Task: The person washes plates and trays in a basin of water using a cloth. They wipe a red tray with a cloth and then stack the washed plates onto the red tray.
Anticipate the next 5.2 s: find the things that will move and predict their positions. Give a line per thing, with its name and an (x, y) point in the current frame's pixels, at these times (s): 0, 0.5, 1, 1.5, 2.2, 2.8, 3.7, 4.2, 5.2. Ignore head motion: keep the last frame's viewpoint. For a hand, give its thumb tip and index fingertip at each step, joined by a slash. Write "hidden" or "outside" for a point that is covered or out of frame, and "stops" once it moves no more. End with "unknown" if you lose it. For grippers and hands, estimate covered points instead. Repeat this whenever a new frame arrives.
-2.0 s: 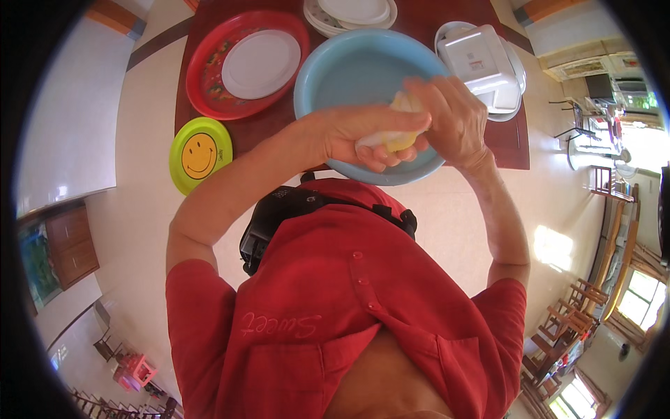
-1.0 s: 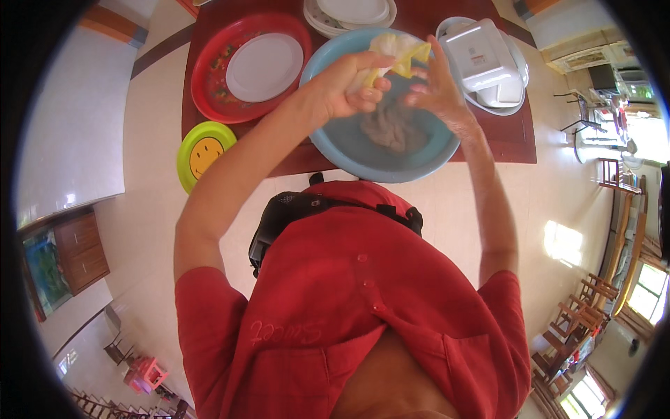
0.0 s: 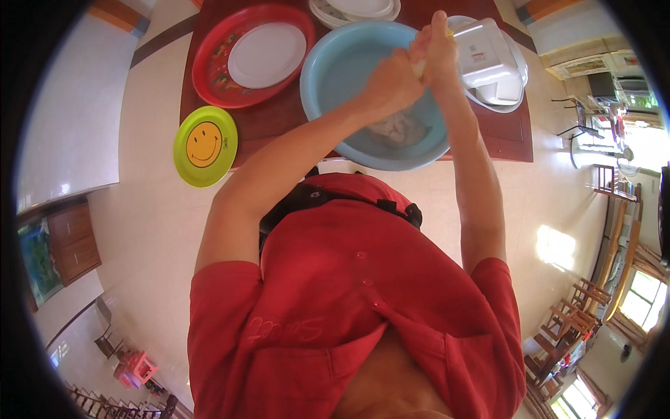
white cloth with yellow trim: (421, 66) (408, 79) (433, 76) (413, 73) (447, 88) (490, 132) (480, 121) stops
grey dishcloth: (398, 128) (398, 128) (398, 128) (398, 128) (398, 128) (398, 128) (398, 128) (398, 128) (368, 97)
green smiley plate with white underside: (267, 54) (267, 54) (267, 54) (267, 54) (267, 54) (267, 54) (266, 60) (244, 43) (361, 92)
left hand: (425, 77)/(407, 62) (414, 89)/(408, 81) (438, 92)/(433, 102) (420, 86)/(407, 72) (449, 92)/(434, 78) (287, 32)/(281, 28) (246, 70)/(221, 77) (224, 51)/(210, 44) (331, 75)/(337, 73)
right hand: (443, 11)/(429, 36) (416, 37)/(410, 59) (449, 33)/(442, 45) (423, 21)/(419, 46) (458, 84)/(453, 74) (505, 128)/(510, 123) (447, 109)/(462, 96) (435, 108)/(444, 90) (363, 113)/(366, 96)

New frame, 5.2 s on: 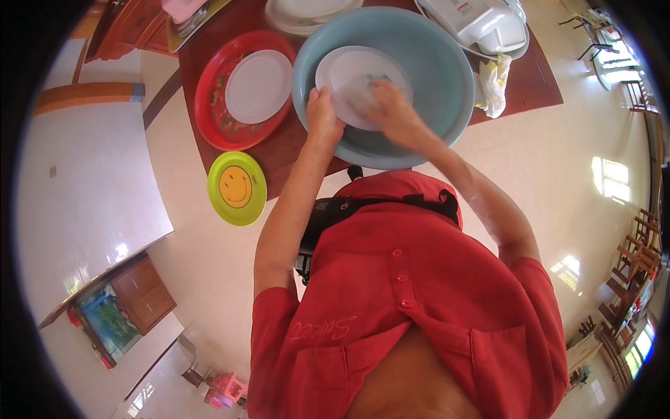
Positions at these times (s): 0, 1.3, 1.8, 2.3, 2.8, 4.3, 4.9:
grey dishcloth: (366, 94) (361, 58) (358, 90) (384, 52) (434, 44) (399, 86) (359, 80)
green smiley plate with white underside: (361, 87) (372, 93) (372, 87) (374, 86) (382, 95) (373, 86) (380, 81)
left hand: (322, 84)/(329, 79) (332, 85)/(338, 78) (331, 84)/(338, 79) (342, 78)/(347, 74) (385, 111)/(390, 98) (334, 86)/(351, 82) (332, 86)/(350, 80)
right hand: (368, 112)/(365, 93) (369, 59)/(362, 51) (365, 121)/(351, 98) (391, 54)/(390, 43) (439, 39)/(429, 34) (410, 101)/(397, 88) (355, 105)/(339, 92)

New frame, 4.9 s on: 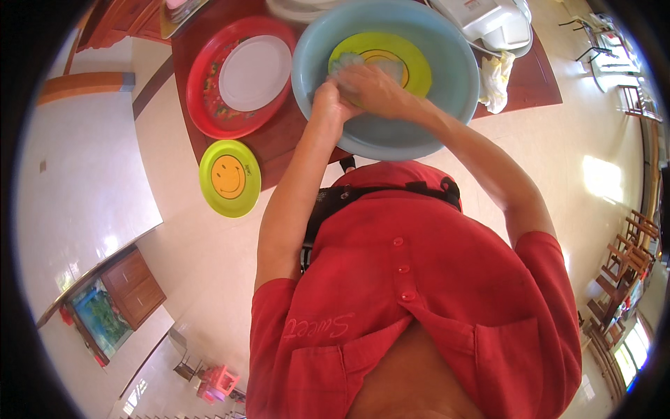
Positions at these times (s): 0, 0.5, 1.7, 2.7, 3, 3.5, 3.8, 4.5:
white cloth with yellow trim: (495, 82) (495, 82) (495, 82) (495, 82) (495, 82) (492, 72) (495, 79) (397, 53)
grey dishcloth: (361, 69) (402, 65) (384, 48) (401, 98) (403, 96) (420, 99) stops
green smiley plate with white underside: (381, 71) (378, 74) (378, 72) (392, 61) (414, 51) (421, 71) (387, 62) (407, 55)
left hand: (332, 74)/(350, 69) (337, 73)/(349, 67) (337, 71)/(353, 67) (375, 62)/(364, 54) (387, 66)/(389, 54) (373, 92)/(386, 75) (362, 77)/(360, 62) (333, 36)/(362, 36)
right hand: (356, 95)/(340, 80) (409, 74)/(401, 57) (381, 61)/(376, 48) (407, 106)/(398, 99) (414, 103)/(404, 95) (480, 79)/(498, 66) (495, 83)/(499, 75) (405, 91)/(390, 56)

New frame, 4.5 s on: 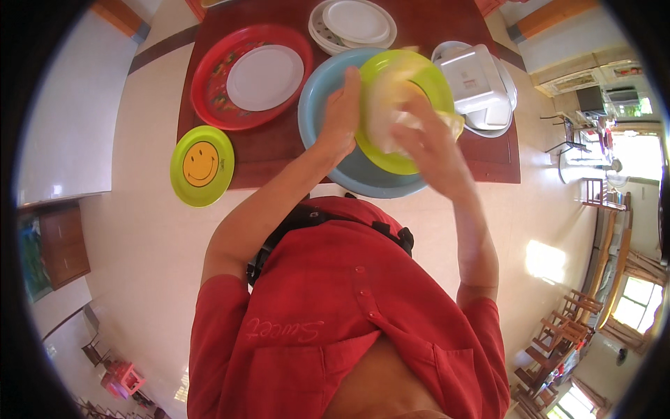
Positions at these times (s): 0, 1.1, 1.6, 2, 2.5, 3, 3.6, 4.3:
white cloth with yellow trim: (403, 105) (328, 103) (407, 93) (454, 105) (466, 103) (383, 53) (345, 84) (384, 42)
green smiley plate with white underside: (406, 110) (339, 85) (355, 95) (409, 105) (427, 105) (389, 118) (346, 73) (398, 108)
left hand: (356, 73)/(376, 82) (291, 58)/(319, 78) (299, 55)/(326, 68) (395, 145)/(402, 78) (426, 149)/(443, 120) (389, 125)/(385, 84) (331, 67)/(341, 59) (362, 66)/(382, 71)
right hand: (399, 136)/(398, 105) (312, 142)/(312, 114) (418, 92)/(435, 82) (465, 96)/(465, 84) (479, 79)/(461, 71) (385, 71)/(388, 43) (324, 125)/(332, 94) (393, 72)/(387, 52)

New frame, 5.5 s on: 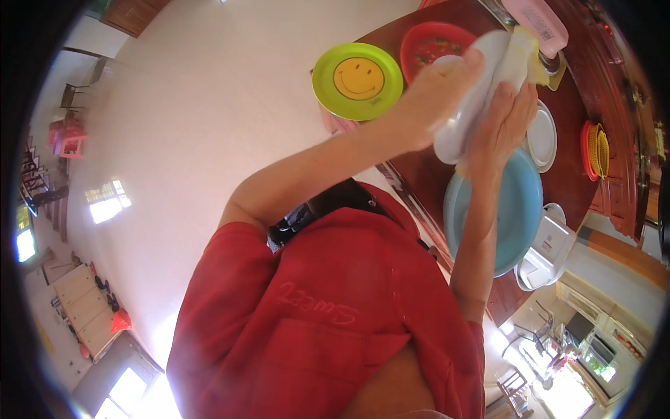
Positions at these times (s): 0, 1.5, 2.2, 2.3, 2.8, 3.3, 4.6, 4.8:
white cloth with yellow trim: (519, 68) (435, 103) (481, 146) (501, 167) (512, 302) (499, 282) (509, 284) (509, 284)
grey dishcloth: (481, 235) (481, 235) (481, 235) (481, 235) (481, 235) (481, 235) (485, 221) (491, 210)
green smiley plate with white underside: (476, 96) (349, 74) (363, 80) stops
green smiley plate with white underside: (448, 67) (448, 67) (448, 67) (448, 67) (448, 67) (454, 83) (500, 195) (492, 198)
left hand: (472, 50)/(492, 78) (338, 101)/(370, 93) (357, 128)/(375, 105) (377, 104)/(387, 89) (438, 81)/(423, 53) (429, 65)/(421, 53) (477, 173)/(477, 151) (470, 158)/(467, 156)
right hand: (505, 85)/(520, 69) (458, 107)/(451, 106) (491, 163)/(483, 154) (509, 186)/(503, 175) (516, 320)/(517, 312) (499, 284)/(498, 283) (490, 222)/(490, 220) (481, 212)/(483, 208)

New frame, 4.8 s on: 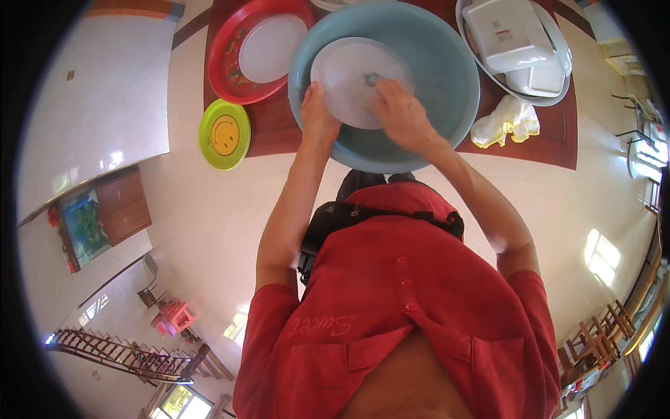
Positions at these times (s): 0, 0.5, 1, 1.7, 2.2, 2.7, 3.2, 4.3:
grey dishcloth: (375, 89) (354, 57) (387, 80) (375, 57) (383, 93) (427, 82) (437, 48) (333, 75)
green smiley plate with white underside: (359, 83) (362, 84) (365, 87) (381, 89) (373, 83) (384, 76) (390, 65) (377, 75)
left hand: (318, 81)/(326, 77) (322, 80)/(332, 72) (330, 83)/(340, 78) (350, 84)/(361, 82) (344, 79)/(354, 79) (360, 105)/(343, 65) (350, 78)/(353, 71) (337, 64)/(358, 63)
right hand: (374, 101)/(378, 93) (359, 63)/(351, 47) (397, 102)/(391, 82) (403, 63)/(395, 47) (397, 113)/(402, 88) (439, 75)/(441, 63) (454, 37)/(449, 32) (353, 90)/(340, 75)

